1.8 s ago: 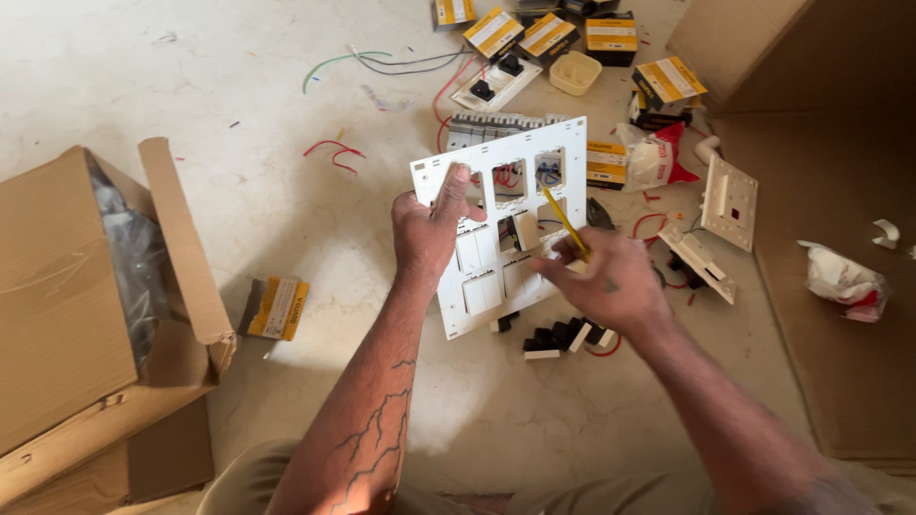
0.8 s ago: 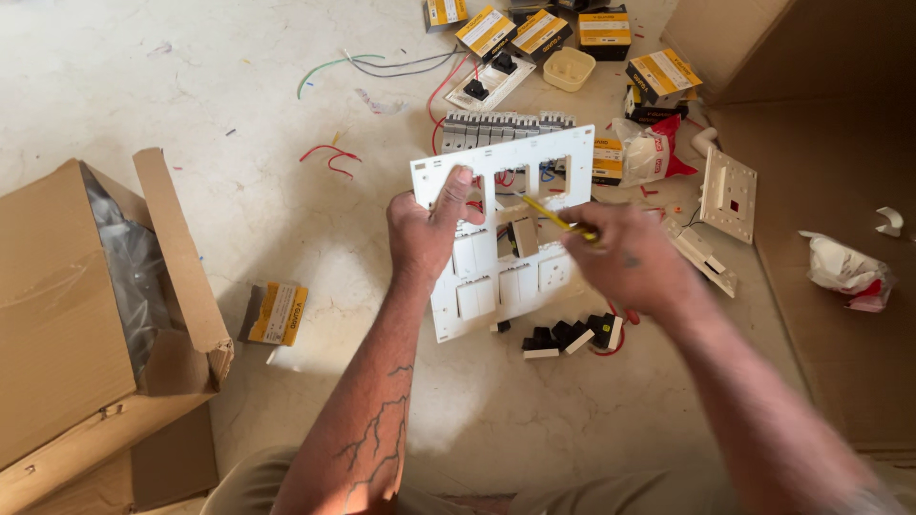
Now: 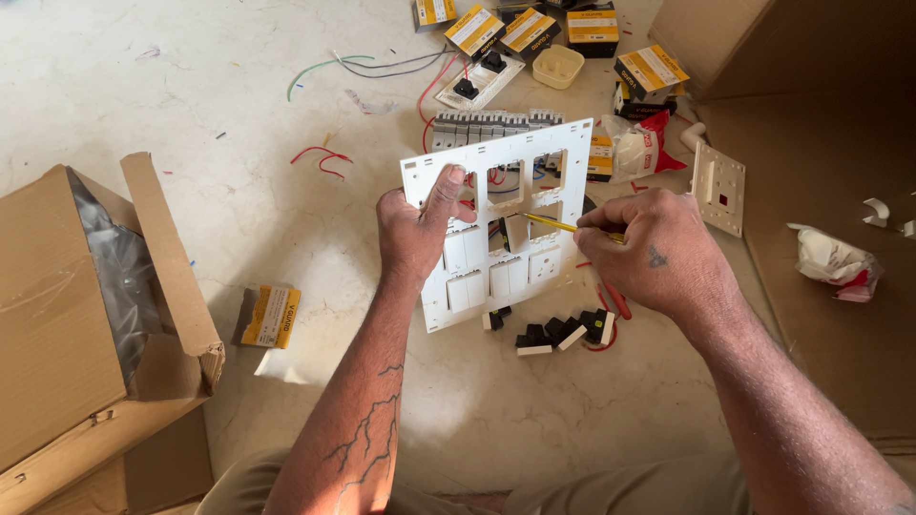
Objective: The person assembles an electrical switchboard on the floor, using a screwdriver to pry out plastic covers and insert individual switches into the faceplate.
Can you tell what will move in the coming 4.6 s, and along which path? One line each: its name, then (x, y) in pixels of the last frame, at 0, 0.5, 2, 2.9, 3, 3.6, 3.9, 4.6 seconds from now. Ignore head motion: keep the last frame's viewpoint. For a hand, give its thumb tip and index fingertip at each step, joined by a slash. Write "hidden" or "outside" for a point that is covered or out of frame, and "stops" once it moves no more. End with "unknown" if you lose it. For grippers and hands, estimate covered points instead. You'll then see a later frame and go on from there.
white switchboard faceplate: (499, 223) (500, 222) (526, 224) (494, 218) (494, 218) (513, 214) (511, 218) (516, 230)
yellow screwdriver: (570, 227) (569, 230) (587, 225) (554, 233) (549, 230) (614, 211) (585, 221) (528, 220)
small black and white switch: (514, 233) (513, 233) (533, 240) (508, 230) (507, 229) (527, 232) (527, 227) hidden
black and white switch: (474, 248) (474, 248) (493, 251) (471, 245) (471, 245) (484, 246) (488, 244) (503, 258)
black and white switch with blue dot: (454, 253) (454, 254) (475, 256) (453, 252) (453, 253) (466, 252) (470, 251) (486, 265)
small black and white switch: (457, 293) (458, 294) (464, 290) (458, 292) (458, 292) (463, 290) (467, 291) (487, 311)
black and white switch: (475, 288) (475, 288) (482, 286) (475, 285) (475, 285) (480, 285) (485, 284) (503, 303)
left hand: (461, 170)/(465, 172) (461, 172)/(465, 175) (503, 181)/(502, 186) (458, 166)/(464, 166) (461, 166)/(465, 165) (486, 173)/(487, 173) (485, 165)/(484, 166) (491, 177)/(490, 180)
right hand: (585, 237)/(588, 231) (576, 231)/(581, 252) (608, 222)/(619, 230) (561, 241)/(565, 238) (564, 238)/(564, 238) (623, 231)/(620, 216) (543, 248)/(573, 225) (512, 239)/(555, 235)

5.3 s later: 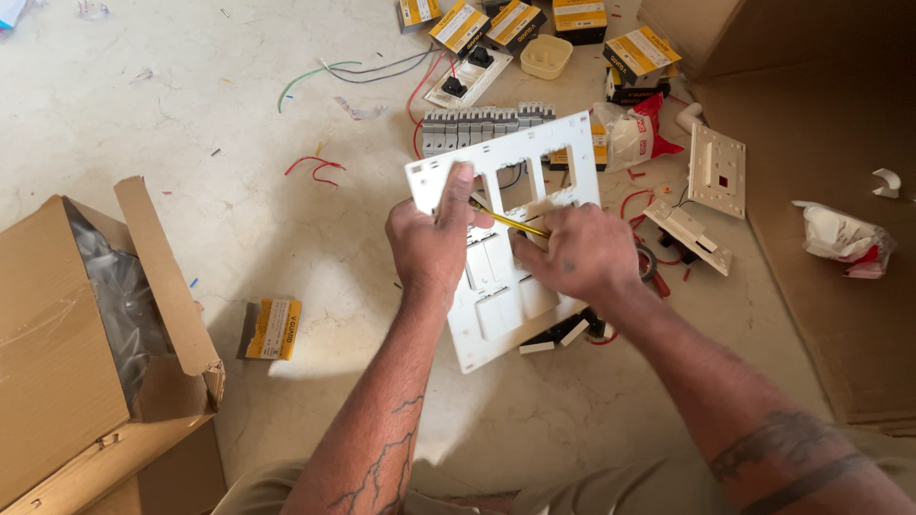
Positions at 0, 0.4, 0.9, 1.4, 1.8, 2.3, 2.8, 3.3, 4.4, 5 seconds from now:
white switchboard faceplate: (512, 236) (467, 217) (345, 159) (335, 160) (328, 158) (317, 159) (368, 157) (451, 197) (486, 210) (491, 220)
yellow screwdriver: (518, 225) (501, 240) (556, 273) (543, 270) (538, 261) (493, 280) (494, 278) (571, 242) (500, 247) (545, 239)
black and white switch: (537, 343) (537, 343) (537, 343) (537, 343) (537, 343) (519, 314) (499, 283) (519, 303) stops
black and white switch: (570, 329) (570, 329) (570, 329) (546, 302) (529, 283) hidden hidden hidden hidden hidden
black and white switch: (599, 321) (599, 321) (599, 321) (512, 256) (497, 233) (497, 233) (497, 233) hidden hidden hidden
small black and white switch: hidden hidden (495, 298) (495, 298) (495, 298) (475, 271) hidden hidden hidden hidden
black and white switch: (498, 256) (455, 240) (355, 199) (351, 195) (345, 195) (338, 195) (373, 194) (436, 226) (459, 243) (472, 246)
black and white switch with blue dot: (478, 265) (438, 249) (338, 214) (336, 212) (329, 210) (322, 211) (358, 212) (417, 237) (441, 251) (452, 253)
small black and white switch: (490, 318) (450, 296) (374, 254) (384, 247) (375, 245) (369, 243) (402, 251) (439, 282) (440, 290) (454, 299)
black and white switch: (508, 309) (467, 287) (387, 239) (395, 232) (388, 229) (382, 228) (416, 234) (457, 271) (458, 282) (474, 290)
left hand: (470, 170)/(476, 187) (423, 146)/(433, 173) (262, 111)/(281, 123) (237, 124)/(294, 150) (225, 122)/(293, 157) (220, 125)/(292, 162) (272, 124)/(297, 127) (384, 127)/(402, 140) (451, 162)/(454, 172) (453, 159)/(458, 168)
right hand: (507, 243)/(547, 251) (487, 264)/(536, 267) (543, 317)/(561, 290) (521, 309)/(563, 299) (524, 304)/(547, 272) (492, 300)/(513, 281) (495, 302)/(497, 278) (560, 257)/(579, 242) (510, 260)/(523, 260) (557, 241)/(562, 232)

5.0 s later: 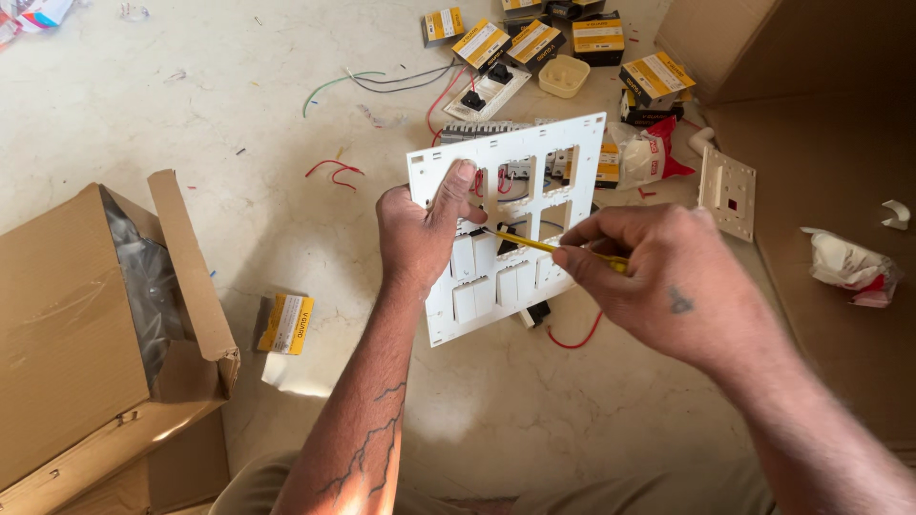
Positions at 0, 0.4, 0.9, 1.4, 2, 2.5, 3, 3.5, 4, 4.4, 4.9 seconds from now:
white switchboard faceplate: (504, 229) (527, 227) (506, 208) (469, 184) (507, 203) (517, 217) (476, 203) (454, 181) (484, 193) (485, 195) (485, 204)
yellow screwdriver: (555, 249) (513, 225) (512, 232) (553, 244) (527, 272) (525, 282) (490, 259) (526, 244) (516, 245) stops
black and white switch: (484, 253) (504, 252) (485, 234) (456, 214) (485, 235) (471, 215) (456, 193) hidden hidden hidden hidden
black and white switch with blue dot: (464, 259) (481, 259) (464, 243) (430, 227) (462, 247) (447, 243) (435, 240) (423, 227) (444, 239) stops
small black and white switch: (464, 303) (495, 310) (495, 297) (472, 275) (479, 293) (480, 283) (481, 275) (452, 271) (460, 281) stops
black and white switch: (484, 296) (497, 292) (514, 287) (492, 260) hidden hidden hidden (469, 259) (477, 272) stops
left hand: (470, 168)/(474, 178) (461, 163)/(476, 187) (419, 153)/(442, 193) (369, 143)/(395, 175) (444, 152)/(463, 163) (461, 169)/(476, 175) (359, 172)/(387, 183) (383, 137)/(398, 138) (427, 144)/(448, 159) (435, 148)/(451, 160) (440, 155)/(453, 170)
right hand: (567, 252)/(572, 243) (515, 289)/(519, 211) (519, 267)/(519, 225) (544, 258)/(550, 235) (532, 285)/(543, 284) (541, 296)/(545, 294) (500, 276)/(503, 261) (525, 259)/(539, 241) (519, 254)/(531, 243) (524, 254)/(538, 247) (524, 262)/(533, 257)

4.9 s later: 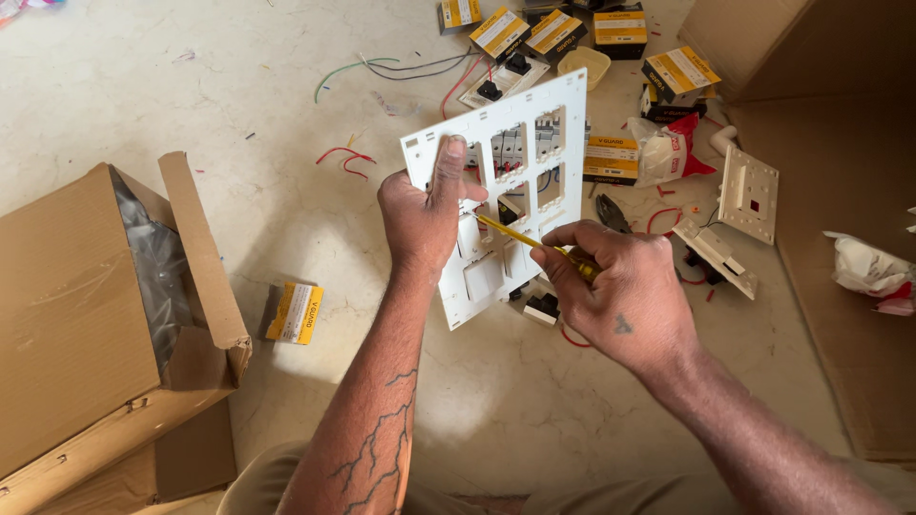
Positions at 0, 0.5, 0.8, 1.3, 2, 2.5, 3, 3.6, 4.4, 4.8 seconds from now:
white switchboard faceplate: (504, 197) (581, 197) (510, 179) (521, 178) (434, 154) (503, 124) (451, 105) (495, 112) (523, 128) (600, 185)
yellow screwdriver: (538, 245) (574, 238) (576, 241) (523, 224) (575, 213) (587, 244) (611, 206) (567, 208) (556, 223) (580, 254)
black and white switch with blue dot: (468, 236) (478, 233) (484, 232) (496, 229) (460, 362) stops
small black and white switch: (475, 280) (494, 275) (506, 272) (488, 258) (464, 239) (513, 219) (455, 201) (469, 211) (481, 220) (481, 225)
black and white switch: (491, 272) hidden hidden hidden (477, 225) (531, 202) (475, 185) (491, 200) (500, 214) (502, 218)
left hand: (460, 145)/(471, 161) (548, 202)/(533, 198) (448, 142)/(464, 150) (453, 145)/(480, 164) (343, 134)/(382, 152) (434, 147)/(427, 124) (411, 142)/(446, 158) (455, 140)/(467, 146) (487, 158)/(491, 174) (531, 220)/(511, 221)
right hand: (544, 258)/(553, 253) (579, 243)/(592, 237) (590, 267)/(603, 245) (492, 263)/(524, 213) (550, 238)/(571, 243) (550, 224)/(552, 232) (597, 227)/(587, 188) (573, 221)/(580, 200) (570, 235)/(573, 239) (578, 258)/(589, 255)

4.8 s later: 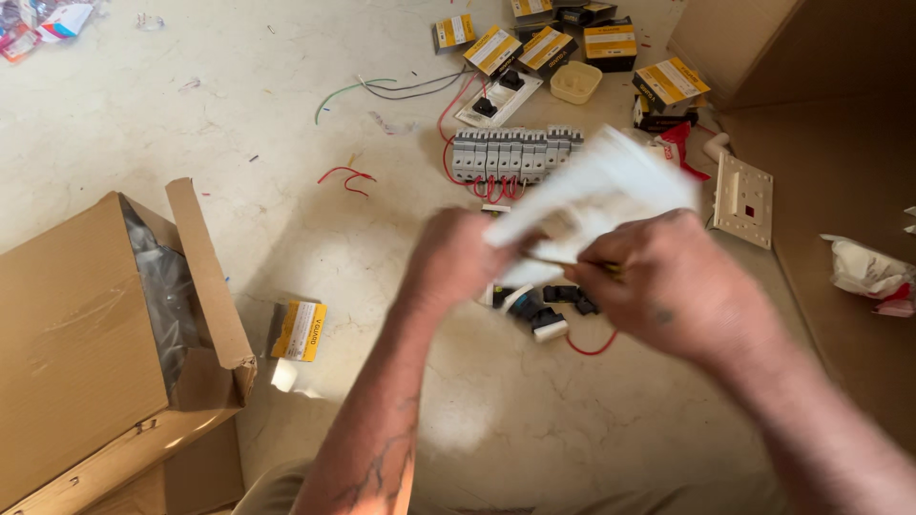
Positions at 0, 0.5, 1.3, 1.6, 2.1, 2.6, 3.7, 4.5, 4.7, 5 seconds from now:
white switchboard faceplate: (594, 197) (512, 164) (571, 189) (560, 177) (480, 143) (537, 156) (432, 156) (490, 136) (480, 136) (493, 137)
yellow screwdriver: (575, 266) (567, 250) (566, 258) (597, 252) (574, 261) (569, 277) (543, 277) (586, 232) (594, 219) (582, 222)
small black and white switch: (478, 239) (478, 244) hidden hidden (463, 232) (495, 245) (476, 269) (497, 358) stops
black and white switch: (499, 232) (503, 238) hidden hidden (483, 219) (516, 238) (458, 220) (499, 326) stops
left hand: (527, 233)/(508, 234) (474, 178)/(483, 187) (529, 219)/(513, 219) (519, 201)/(515, 214) (431, 168)/(454, 184) (493, 177)/(500, 194) (398, 176)/(421, 196) (462, 164)/(463, 182) (440, 161)/(449, 176) (450, 160)/(460, 168)
right hand: (573, 270)/(585, 267) (562, 258)/(571, 244) (563, 270)/(567, 257) (593, 261)/(607, 247) (567, 272)/(577, 256) (572, 287)/(578, 280) (538, 286)/(547, 273) (586, 248)/(602, 229) (587, 232)/(603, 211) (578, 236)/(591, 218)

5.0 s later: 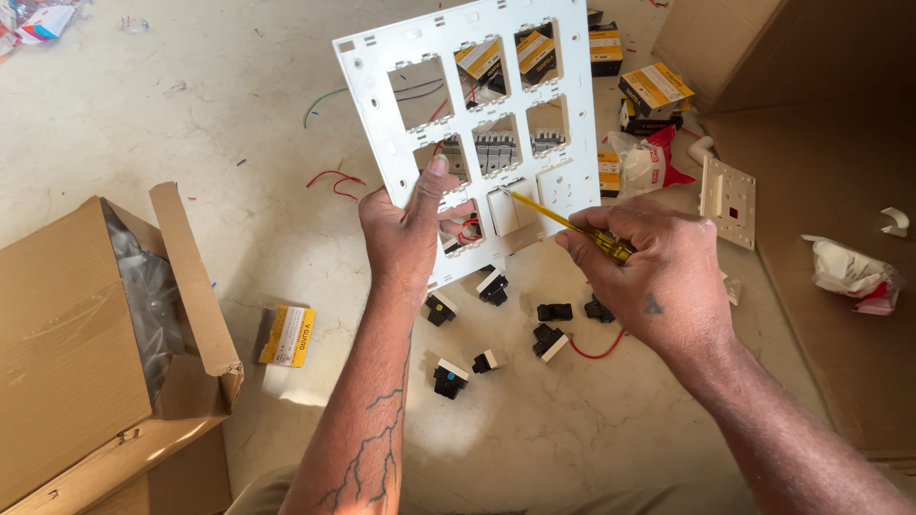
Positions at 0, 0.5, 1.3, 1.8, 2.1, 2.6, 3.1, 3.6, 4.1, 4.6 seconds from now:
white switchboard faceplate: (481, 140) (506, 148) (485, 143) (502, 151) (502, 154) (598, 216) (440, 137) (452, 133) (477, 146) (445, 140)
yellow screwdriver: (570, 225) (568, 233) (599, 215) (590, 222) (586, 224) (597, 266) (582, 238) (575, 235) (576, 246) (573, 233)
left hand: (438, 163)/(449, 172) (463, 173)/(466, 187) (442, 171)/(446, 181) (459, 175)/(461, 181) (461, 177)/(462, 189) (526, 240)/(498, 246) (402, 163)/(408, 177) (411, 158)/(422, 174) (439, 172)/(448, 193) (401, 164)/(403, 188)
right hand: (566, 239)/(578, 220) (569, 248)/(576, 233) (600, 227)/(610, 212) (593, 238)/(602, 221) (587, 239)/(595, 229) (600, 275)/(607, 264) (589, 251)/(597, 233) (580, 249)/(586, 233) (583, 256)/(588, 248) (577, 245)/(581, 231)

